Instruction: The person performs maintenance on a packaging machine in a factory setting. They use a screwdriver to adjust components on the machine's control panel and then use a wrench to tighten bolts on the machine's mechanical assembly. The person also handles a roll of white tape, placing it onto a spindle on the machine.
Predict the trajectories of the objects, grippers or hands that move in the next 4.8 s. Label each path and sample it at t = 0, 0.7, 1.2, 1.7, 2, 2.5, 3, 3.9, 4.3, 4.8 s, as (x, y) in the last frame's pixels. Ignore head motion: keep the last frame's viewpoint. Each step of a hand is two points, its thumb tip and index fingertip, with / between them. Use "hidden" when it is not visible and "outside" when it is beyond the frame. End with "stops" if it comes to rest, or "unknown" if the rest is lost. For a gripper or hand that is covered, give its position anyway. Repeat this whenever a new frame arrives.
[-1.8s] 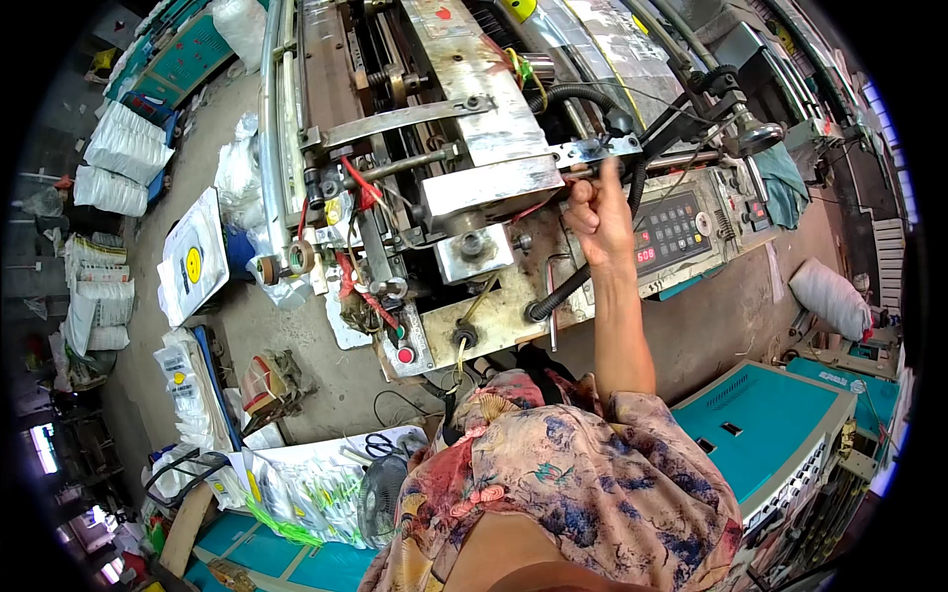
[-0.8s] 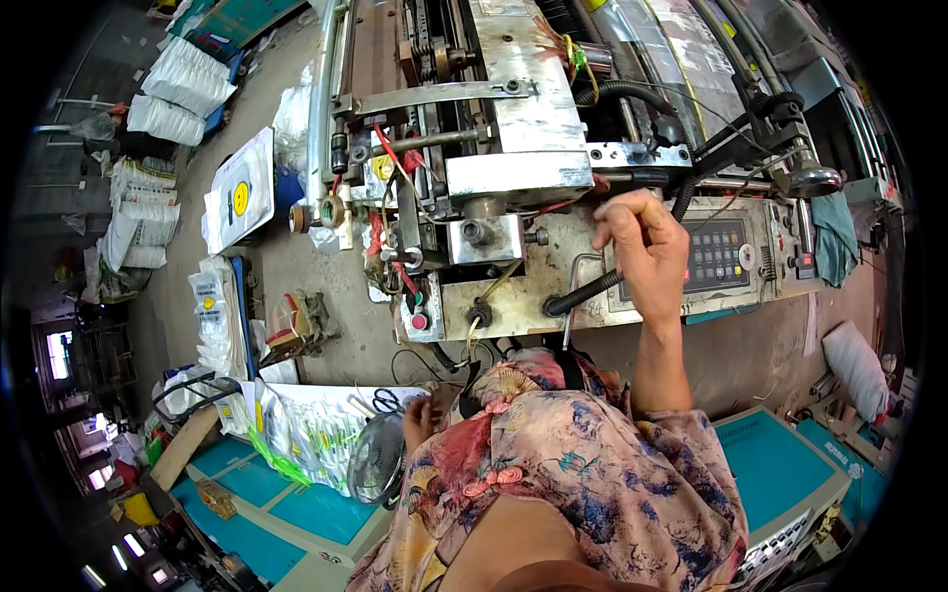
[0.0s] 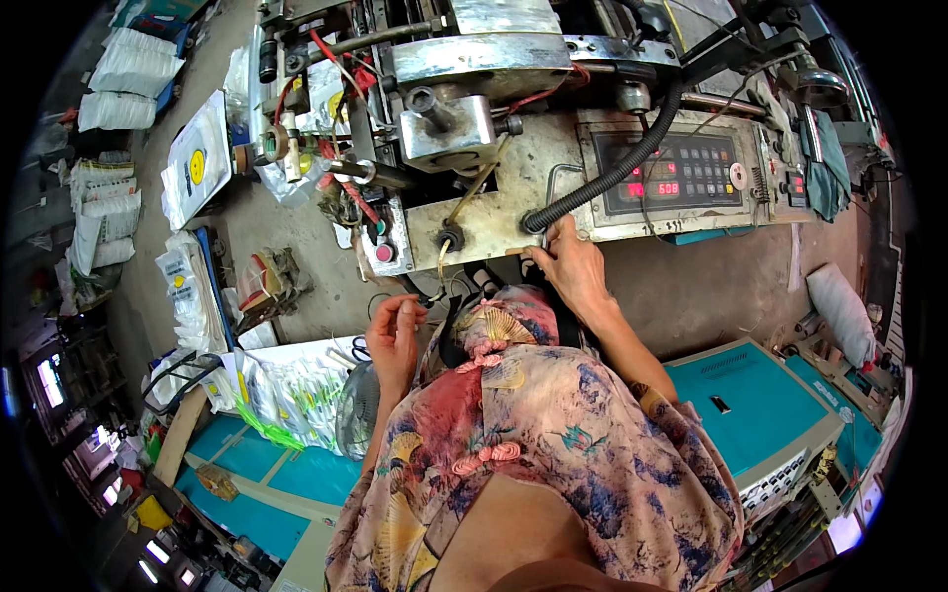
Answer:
L-shaped metal hex key: (550, 201) (407, 139) (397, 100) (405, 90) (403, 101) (386, 183) (495, 36) (686, 102) (735, 94) outside
metal machine head beam with black lever handle: (496, 30) (496, 30) (496, 30) (496, 30) (496, 30) (496, 30) (496, 30) (537, 38) (514, 20) outside
left hand: (407, 304)/(413, 298) (413, 196)/(381, 94) (370, 130)/(379, 78) (397, 122)/(394, 73) (412, 113)/(430, 60) (440, 106)/(498, 79) (466, 98)/(449, 33) (324, 274)/(337, 231) (319, 271)/(333, 233) (331, 254)/(348, 221)
right hand: (533, 250)/(555, 232) (392, 293)/(404, 265) (306, 270)/(289, 259) (273, 262)/(260, 264) (304, 300)/(301, 328) (297, 231)/(358, 293) (596, 36)/(581, 5) (662, 71)/(639, 57) (717, 47)/(709, 18) outside

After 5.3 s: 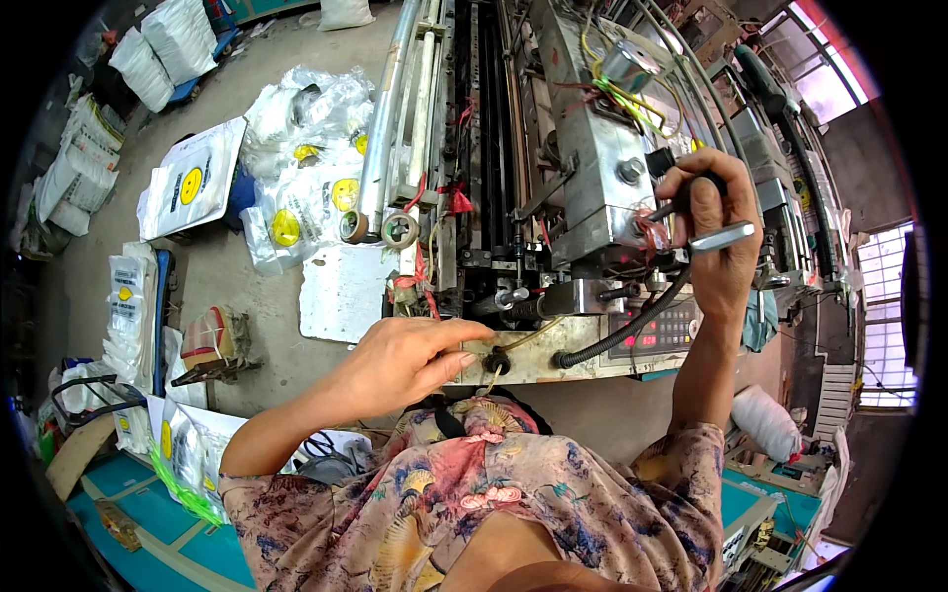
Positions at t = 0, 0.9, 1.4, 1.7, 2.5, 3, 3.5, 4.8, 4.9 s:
L-shaped metal hex key: (721, 237) (746, 260) (707, 260) (683, 260) (670, 265) (650, 274) (698, 276) (652, 387) (642, 424)
metal machine head beam with black lever handle: (610, 192) (619, 217) (645, 209) (662, 204) (639, 204) stops
left hand: (465, 362)/(484, 332) (697, 283)/(739, 232) (746, 265)/(764, 243) (770, 282)/(786, 217) (801, 289)/(774, 222) (806, 266)/(749, 238) (757, 240)/(757, 189) (626, 416)/(637, 394) (610, 433)/(623, 415)
right hand: (698, 179)/(684, 160) (729, 223)/(682, 251) (703, 282)/(683, 253) (666, 286)/(683, 265) (675, 294)/(662, 279) (662, 296)/(640, 283) (662, 298)/(642, 265) (658, 336)/(644, 322) (624, 315)/(624, 288)

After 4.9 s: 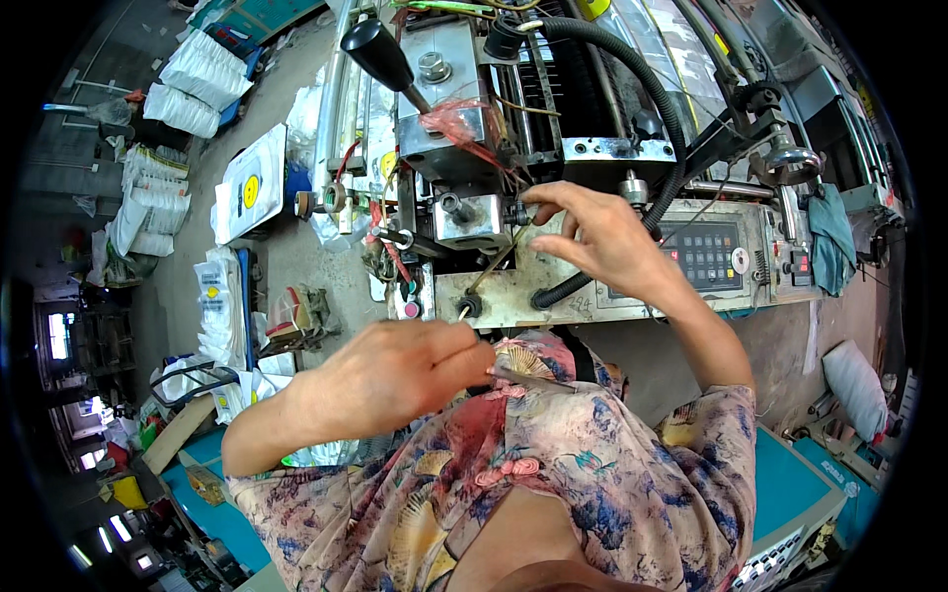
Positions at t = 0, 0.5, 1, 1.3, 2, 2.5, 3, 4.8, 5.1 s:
L-shaped metal hex key: (521, 379) (505, 353) (496, 351) (492, 346) (501, 251) (502, 158) (490, 148) (576, 231) (574, 237)
left hand: (465, 383)/(475, 361) (445, 374)/(455, 347) (433, 368)/(446, 344) (430, 363)/(440, 338) (426, 267)/(430, 239) (446, 192)/(448, 169) (455, 194)/(446, 181) (350, 257)/(357, 226) (357, 269)/(364, 254)
right hand: (543, 236)/(534, 202) (519, 218)/(530, 222) (515, 224)/(530, 240) (514, 241)/(545, 214) (569, 274)/(563, 253) (596, 151)/(547, 124) (555, 126)/(521, 108) (592, 259)/(583, 221) (579, 265)/(573, 224)

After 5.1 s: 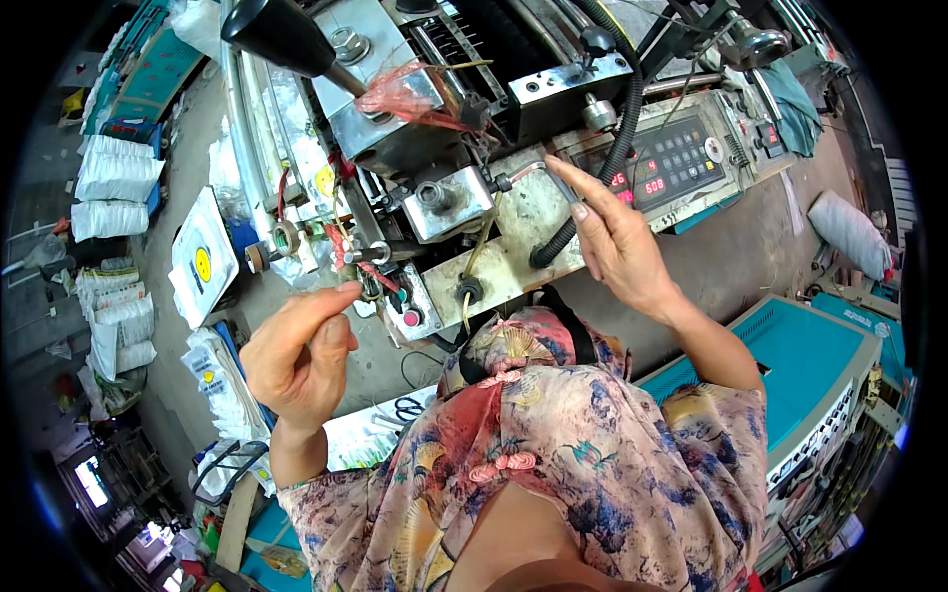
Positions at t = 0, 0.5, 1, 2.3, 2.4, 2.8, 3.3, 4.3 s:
L-shaped metal hex key: (560, 184) (554, 196) (546, 197) (638, 271) (562, 312) (523, 312) (485, 286) (486, 253)
left hand: (346, 313)/(346, 291) (468, 319)/(478, 300) (501, 294)/(513, 270) (493, 345)/(519, 330) (455, 340)/(479, 323) (358, 276)/(376, 269) (398, 209)/(430, 213) (432, 190)/(447, 199)
right hand: (577, 211)/(553, 170) (555, 233)/(553, 178) (544, 223)/(544, 178) (562, 263)/(542, 272) (528, 268)/(516, 267) (481, 270)/(474, 277) (457, 260)/(458, 277) (459, 243)/(457, 248)

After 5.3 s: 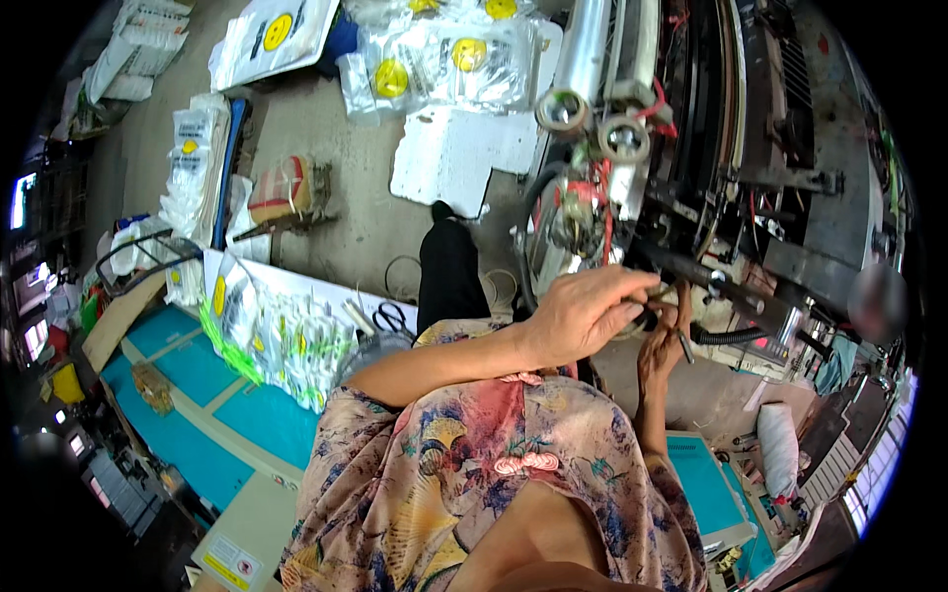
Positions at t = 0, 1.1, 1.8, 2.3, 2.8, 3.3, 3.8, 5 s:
L-shaped metal hex key: (684, 345) hidden outside outside outside hidden hidden outside
left hand: (641, 312)/(655, 275) outside unknown
right hand: (671, 308)/(684, 283) (487, 154)/(481, 158) outside outside outside unknown

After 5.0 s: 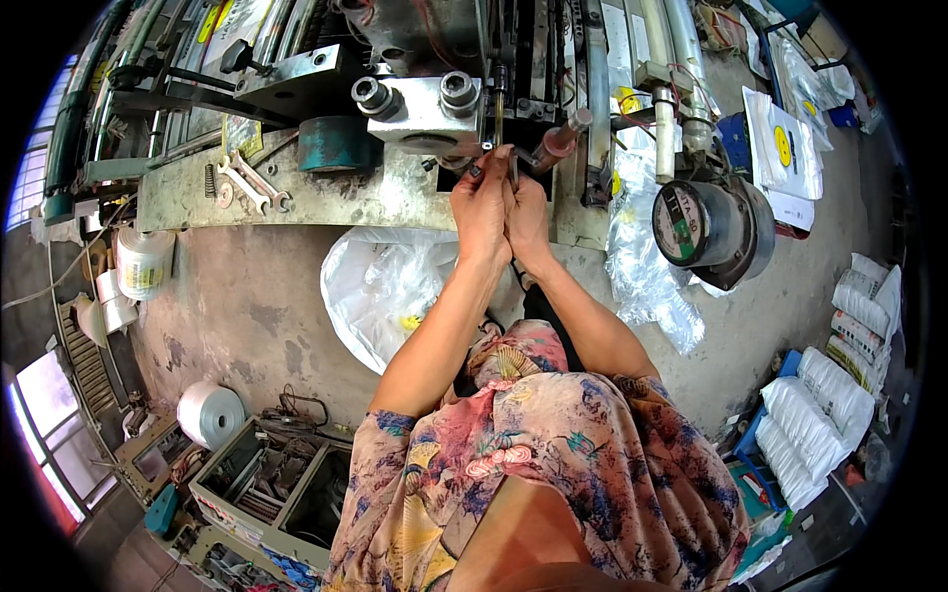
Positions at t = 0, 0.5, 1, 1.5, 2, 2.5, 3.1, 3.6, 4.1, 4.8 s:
L-shaped metal hex key: (514, 173) (520, 175) (520, 167) (508, 179) (511, 174) (510, 168) (600, 197) (479, 51) (469, 55) (469, 55)
left hand: (499, 153)/(509, 158) (500, 147)/(510, 152) (505, 145)/(513, 147) (387, 159)/(394, 151) (504, 109)/(510, 133) (508, 111)/(508, 133) (397, 93)/(353, 70) (418, 72)/(383, 58) (411, 90)/(372, 61) (394, 86)/(382, 52)
right hand: (498, 172)/(493, 184) (500, 176)/(496, 194) (500, 170)/(493, 183) (490, 163)/(477, 174) (494, 156)/(481, 174) (488, 167)/(482, 170) (538, 132)/(522, 85) (458, 83)/(479, 51) (456, 81)/(464, 45) (454, 91)/(473, 39)

